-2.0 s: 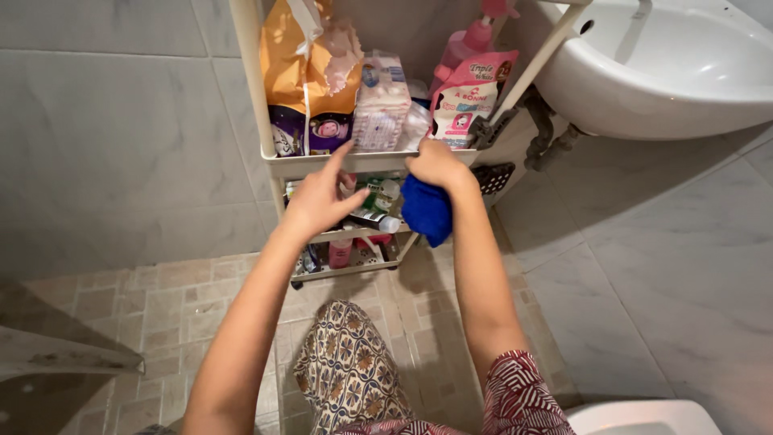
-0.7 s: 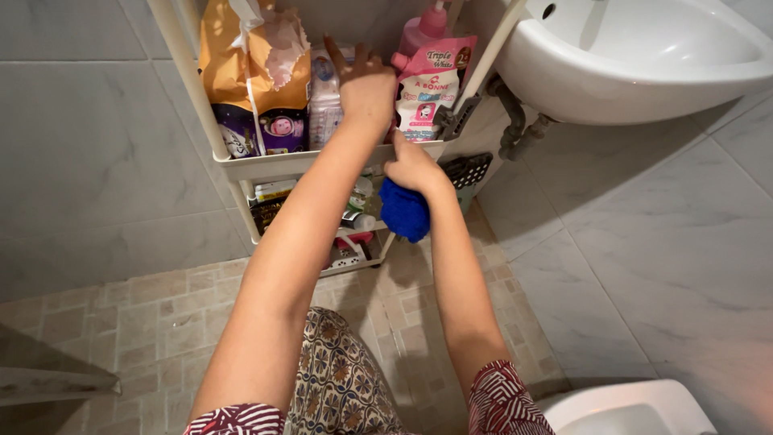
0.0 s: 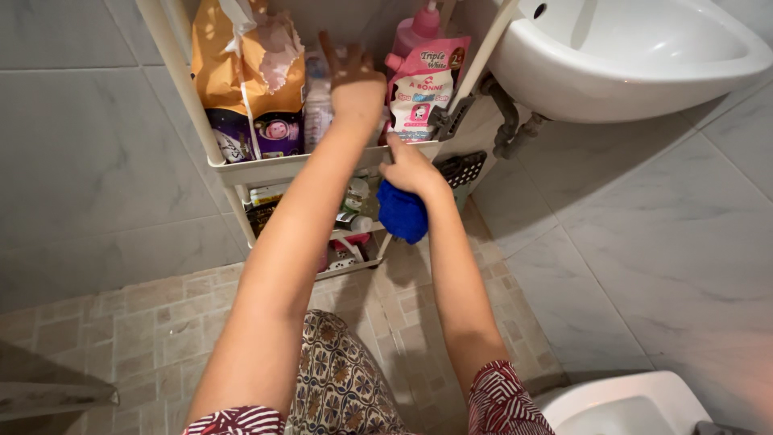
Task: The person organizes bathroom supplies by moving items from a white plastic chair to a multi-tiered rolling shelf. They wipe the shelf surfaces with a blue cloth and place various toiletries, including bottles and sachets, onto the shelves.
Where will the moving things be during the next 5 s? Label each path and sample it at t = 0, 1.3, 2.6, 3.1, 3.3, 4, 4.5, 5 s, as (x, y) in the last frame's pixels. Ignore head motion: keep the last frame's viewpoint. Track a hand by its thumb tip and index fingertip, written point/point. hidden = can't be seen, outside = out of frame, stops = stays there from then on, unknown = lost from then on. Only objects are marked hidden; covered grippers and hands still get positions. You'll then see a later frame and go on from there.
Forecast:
blue cloth: (402, 213) (426, 222) (93, 340) (83, 359) (86, 365) outside outside outside
left hand: (366, 86)/(368, 82) (376, 158)/(374, 155) (55, 370)/(75, 357) outside outside outside outside outside
right hand: (382, 167)/(388, 139) (408, 174)/(393, 154) (40, 361)/(31, 348) (31, 359)/(31, 374) (30, 362)/(31, 378) outside outside outside

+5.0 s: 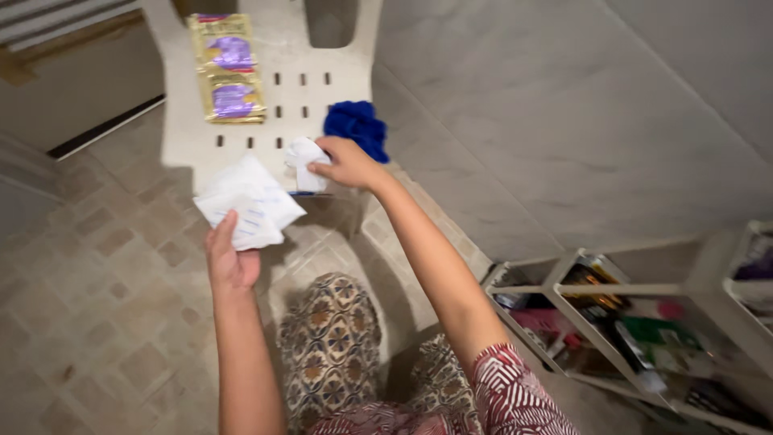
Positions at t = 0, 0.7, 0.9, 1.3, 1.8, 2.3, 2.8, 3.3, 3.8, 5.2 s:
white wrapped sanitary pads: (249, 203) (562, 304) (597, 338) (641, 379) outside outside outside outside outside outside
small white wrapped liner: (307, 163) (483, 288) (540, 329) (668, 420) hidden hidden hidden hidden hidden hidden
left hand: (235, 216)/(233, 198) (540, 289)/(551, 278) (581, 321)/(590, 310) (631, 375)/(632, 347) outside/(703, 400) outside outside outside outside outside
right hand: (312, 169)/(311, 151) (570, 278)/(565, 259) (622, 319)/(609, 300) (665, 394)/(655, 377) outside outside outside outside outside outside

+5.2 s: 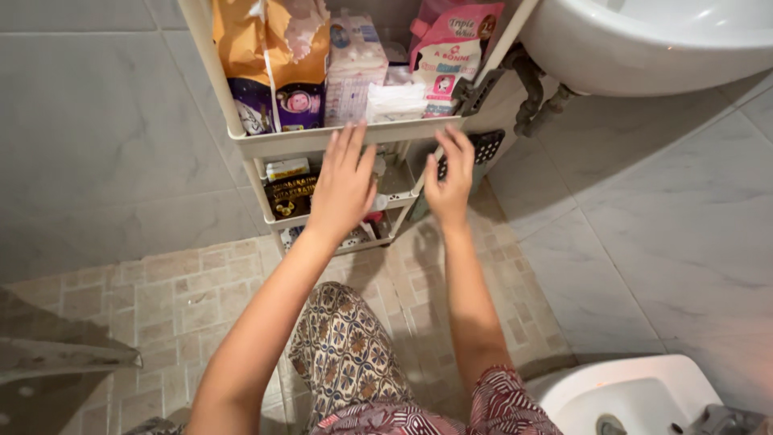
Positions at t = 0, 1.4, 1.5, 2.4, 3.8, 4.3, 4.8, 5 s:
black spray bottle: hidden (344, 193) (338, 193) (307, 204) outside outside hidden hidden
yellow-green spray bottle: (368, 170) (368, 170) (368, 170) (395, 177) outside outside stops
left hand: (370, 182)/(370, 147) (348, 202)/(347, 177) (344, 198)/(341, 174) (322, 209)/(312, 192) outside outside (273, 247)/(274, 236) (319, 223)/(318, 210)
right hand: (432, 156)/(439, 135) (361, 202)/(379, 171) (373, 189)/(395, 166) (390, 186)/(403, 167) outside outside (371, 207)/(376, 195) (384, 181)/(420, 159)

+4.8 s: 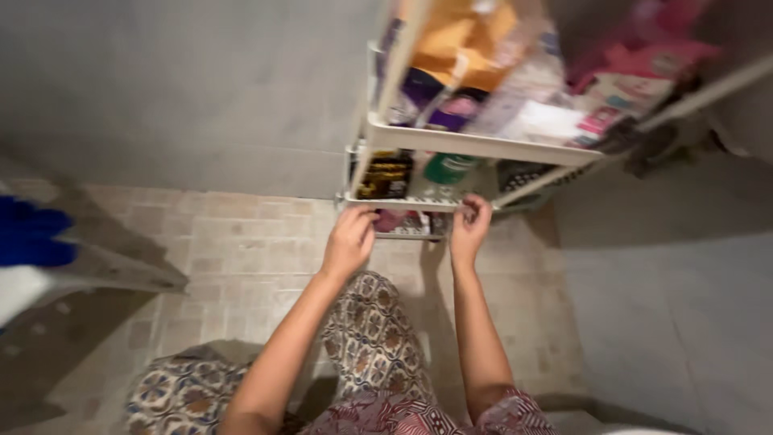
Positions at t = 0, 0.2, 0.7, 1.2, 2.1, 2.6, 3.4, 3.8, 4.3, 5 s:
green mouthwash bottle: (451, 168) (451, 168) (458, 169) (471, 217) (364, 216) (216, 274) (177, 318) (193, 316) stops
small bottle with pink cap: (437, 157) (437, 157) (437, 157) (437, 157) (466, 157) (277, 246) (216, 294) stops
bunch of black and gold sachets: (385, 174) (385, 174) (385, 174) (385, 174) (385, 174) (385, 174) (385, 174) (385, 174) (385, 174) (368, 177)
left hand: (369, 227)/(374, 217) (412, 214)/(416, 201) (428, 201)/(425, 179) (460, 231)/(457, 193) (368, 234)/(351, 212) (234, 281)/(212, 249) (193, 325)/(168, 312) (183, 341)/(155, 326) (241, 283)/(242, 266) (378, 231)/(368, 212)
right hand: (459, 209)/(469, 200) (475, 185)/(520, 174) (463, 167)/(478, 153) (478, 234)/(482, 200) (455, 155)/(468, 147) (275, 257)/(275, 225) (216, 299)/(205, 284) (198, 295)/(189, 264) (294, 255)/(281, 249) (377, 192)/(373, 157)

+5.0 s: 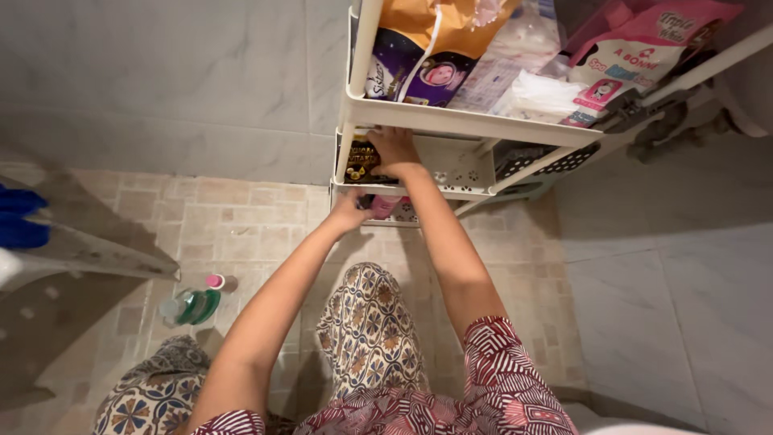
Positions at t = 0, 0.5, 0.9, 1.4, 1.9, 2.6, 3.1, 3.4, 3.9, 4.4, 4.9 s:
blue cloth: (22, 219) (22, 219) (22, 219) (22, 219) (22, 219) (141, 199) (362, 229) (397, 151) (359, 145) (456, 151) (367, 140)
bunch of black and gold sachets: (364, 160) (364, 162) (402, 160) (335, 210) (24, 314) outside hidden hidden hidden hidden hidden
left hand: (375, 216)/(365, 197) (370, 211)/(360, 192) (373, 213)/(364, 193) (336, 242)/(312, 185) (17, 338)/(3, 309) (54, 259)/outside (339, 246)/(333, 198) (353, 174)/(340, 138) (348, 160)/(346, 149) stops
right hand: (374, 175)/(369, 139) (378, 170)/(372, 149) (421, 171)/(419, 152) (355, 225)/(360, 205) (54, 309)/(6, 274) (146, 178)/(144, 172) (368, 227)/(371, 213) (398, 166)/(408, 147) (364, 157)/(352, 146) (458, 156)/(459, 149) (371, 145)/(371, 139)

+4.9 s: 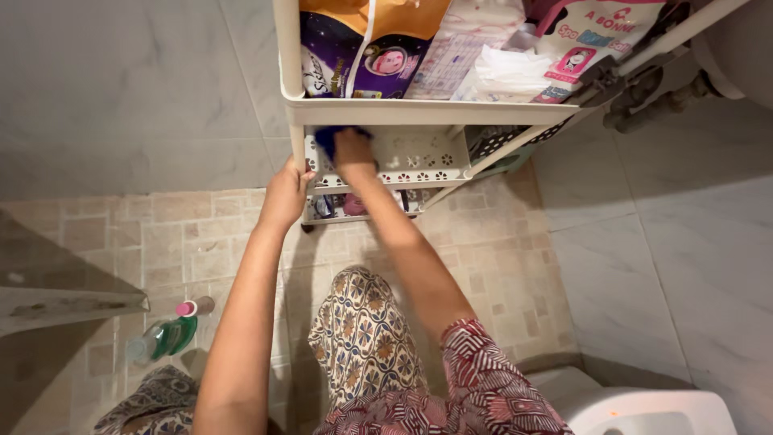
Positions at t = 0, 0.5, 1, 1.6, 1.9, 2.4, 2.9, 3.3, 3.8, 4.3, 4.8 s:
blue cloth: (336, 143) (409, 147) (408, 154) (331, 170) (401, 164) (419, 151) (423, 188) (424, 207) (358, 227) (237, 251) (244, 273)
left hand: (312, 172)/(306, 163) (311, 172)/(305, 160) (313, 173)/(306, 164) (315, 175)/(308, 164) (314, 173)/(308, 164) (311, 173)/(296, 146) (315, 181)/(289, 151) (312, 179)/(291, 152) (299, 212)/(280, 188) (86, 347)/(61, 332) (175, 356)/(146, 339)
right hand: (340, 148)/(339, 142) (408, 150)/(407, 139) (397, 169)/(411, 148) (348, 180)/(333, 177) (418, 180)/(401, 173) (440, 145)/(431, 133) (437, 176)/(423, 164) (446, 193)/(425, 180) (376, 204)/(337, 199) (221, 230)/(202, 239) (239, 256)/(225, 261)

